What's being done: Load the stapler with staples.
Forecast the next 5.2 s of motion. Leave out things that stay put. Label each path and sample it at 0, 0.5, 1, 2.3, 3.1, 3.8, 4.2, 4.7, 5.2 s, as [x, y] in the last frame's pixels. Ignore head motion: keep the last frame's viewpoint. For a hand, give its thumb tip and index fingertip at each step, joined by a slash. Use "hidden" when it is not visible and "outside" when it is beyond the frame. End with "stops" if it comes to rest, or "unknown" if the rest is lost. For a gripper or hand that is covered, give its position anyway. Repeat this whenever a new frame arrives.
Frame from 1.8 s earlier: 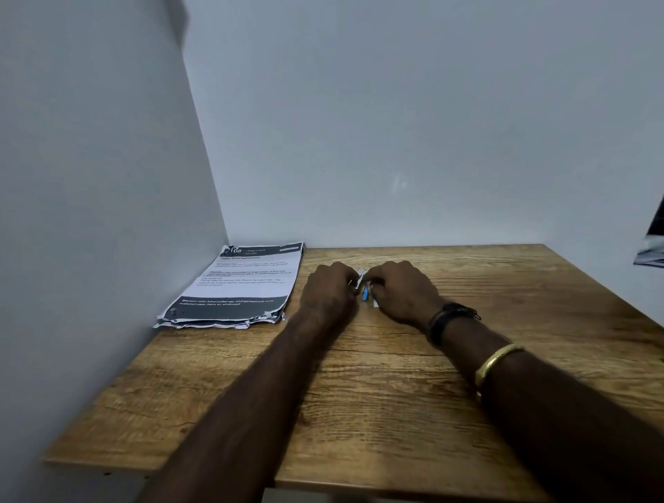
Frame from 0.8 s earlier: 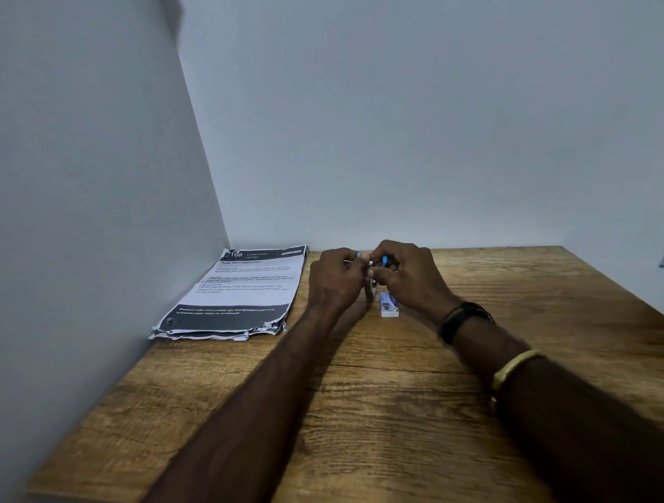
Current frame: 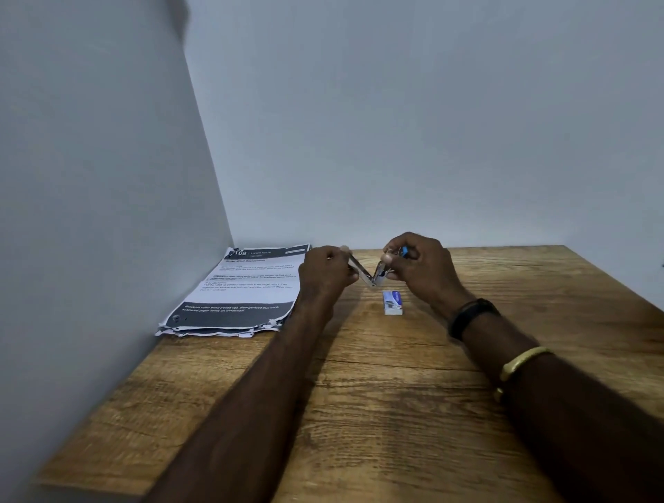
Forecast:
small metal stapler with blue tips: [372, 278] [365, 274] [393, 265] [384, 275] [381, 274] [375, 279] [380, 282] stops
left hand: [343, 252]/[353, 262] [336, 276]/[339, 284] [395, 257]/[382, 275] [375, 287]/[375, 278] [375, 282]/[373, 274] [377, 288]/[379, 278] [380, 291]/[383, 283] stops
right hand: [386, 256]/[388, 255] [398, 263]/[397, 254] [395, 270]/[392, 257] [401, 269]/[401, 258] [407, 266]/[391, 258] [389, 272]/[398, 278] [383, 281]/[402, 281] [384, 281]/[397, 286] [381, 282]/[397, 285]

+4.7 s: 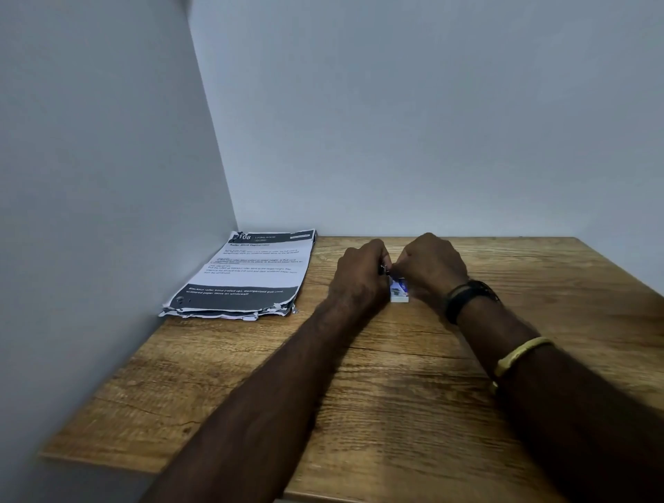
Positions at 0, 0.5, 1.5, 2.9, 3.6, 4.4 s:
small metal stapler with blue tips: [386, 270] [386, 271] [390, 269] [369, 269] [375, 277] [365, 279]
blue and white staple box: [399, 290] [399, 290] [399, 290] [399, 290] [399, 290] [378, 241]
left hand: [383, 281]/[388, 270] [385, 281]/[390, 269] [393, 282]/[393, 268] [360, 278]/[357, 265] [362, 283]/[364, 270] [378, 242]/[363, 244]
right hand: [391, 268]/[405, 274] [388, 269]/[405, 273] [395, 275]/[414, 272] [383, 285]/[383, 277] [390, 277]/[398, 276] [377, 251]/[379, 231]

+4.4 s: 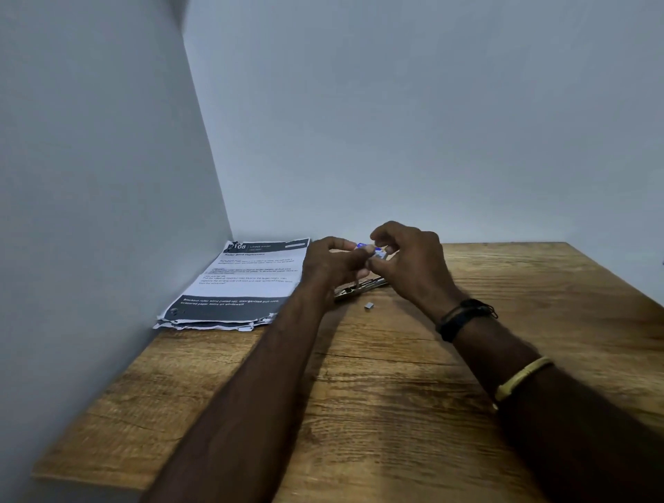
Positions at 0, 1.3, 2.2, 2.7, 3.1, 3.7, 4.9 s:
long strip of staples: hidden hidden hidden hidden hidden [381, 252] [393, 265]
left hand: [372, 251]/[357, 252] [362, 253]/[358, 256] [361, 257]/[358, 259] [362, 257]/[359, 260] [363, 257]/[360, 259] [361, 247]/[355, 252] [362, 250]/[364, 249]
right hand: [371, 259]/[373, 239] [379, 251]/[378, 252] [381, 264]/[380, 265] [391, 255]/[391, 257] [390, 249]/[382, 241] [381, 255]/[389, 246] [395, 258]/[400, 254]

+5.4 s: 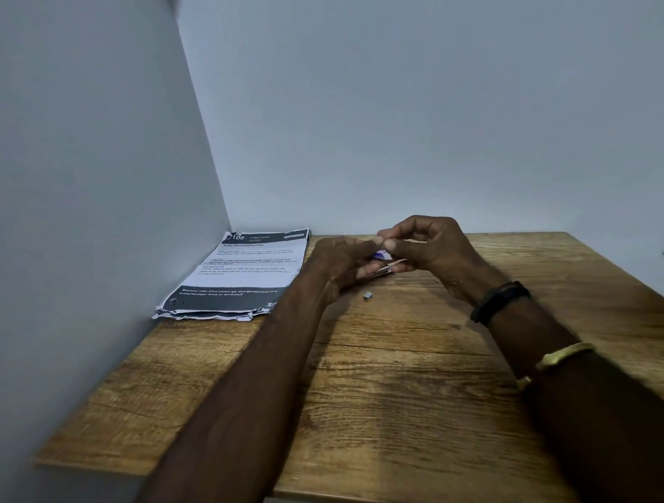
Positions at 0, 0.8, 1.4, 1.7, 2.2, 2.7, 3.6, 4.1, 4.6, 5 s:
blue and white staple box: [381, 254] [354, 249] [364, 257] [366, 257] [363, 252] [360, 248] [361, 249] [362, 247] [370, 249] [378, 254]
left hand: [381, 244]/[376, 248] [352, 242]/[342, 247] [365, 248]/[355, 254] [366, 249]/[355, 254] [362, 247]/[358, 250] [358, 245]/[356, 247] [358, 246]/[357, 248] [362, 242]/[359, 245] [368, 239]/[360, 241] [373, 248]/[377, 252]
right hand: [387, 247]/[389, 242] [361, 300]/[371, 293] [375, 255]/[378, 255] [378, 262]/[382, 260] [389, 234]/[392, 238] [376, 255]/[384, 244] [376, 248]/[390, 239] [384, 244]/[387, 250] [381, 255]/[387, 244] [378, 259]/[377, 238]

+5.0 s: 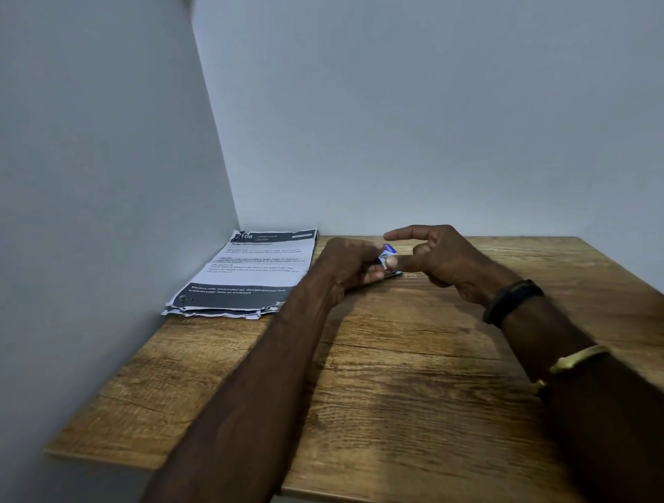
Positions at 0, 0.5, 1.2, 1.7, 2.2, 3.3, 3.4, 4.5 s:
blue and white staple box: [387, 255] [414, 291] [411, 302] stops
left hand: [382, 249]/[386, 253] [391, 260]/[392, 272] [371, 290]/[363, 271] [372, 283]/[374, 280] [376, 275]/[377, 271] [387, 269]/[385, 266] stops
right hand: [388, 260]/[386, 239] [415, 302]/[416, 282] [431, 281]/[434, 282] [410, 270]/[409, 269] [397, 264]/[398, 260] [398, 264]/[396, 259] [401, 264]/[397, 259] [406, 267]/[398, 261]

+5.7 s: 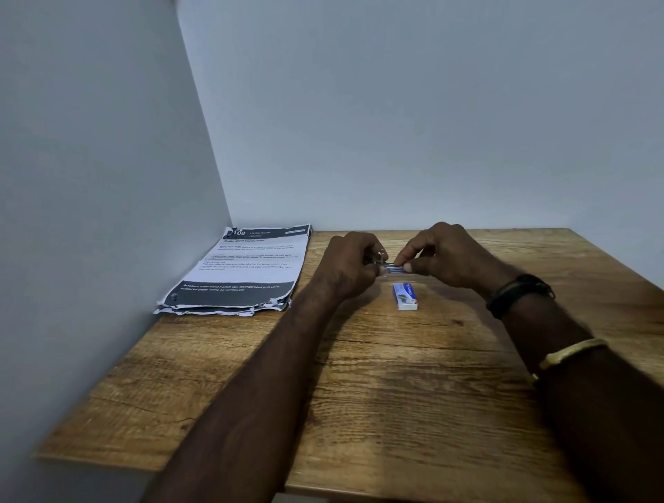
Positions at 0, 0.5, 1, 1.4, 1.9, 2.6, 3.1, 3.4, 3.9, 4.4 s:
long strip of staples: [393, 268] [390, 261] [386, 259] [385, 259] [388, 255] [392, 256] hidden hidden hidden hidden
left hand: [383, 269]/[381, 260] [381, 265]/[380, 256] [379, 261]/[376, 255] [376, 261]/[374, 254] [378, 259]/[374, 251] [380, 259]/[377, 251] [382, 252]/[385, 247] [383, 259]/[395, 255] [385, 271]/[392, 255] [376, 273]/[362, 267]
right hand: [406, 269]/[398, 264] [403, 263]/[398, 258] [393, 257]/[393, 256] [396, 256]/[389, 253] [403, 254]/[396, 250] [406, 261]/[405, 253] [409, 270]/[411, 254] [406, 271]/[405, 255] [406, 267]/[407, 254] [411, 264]/[413, 251]

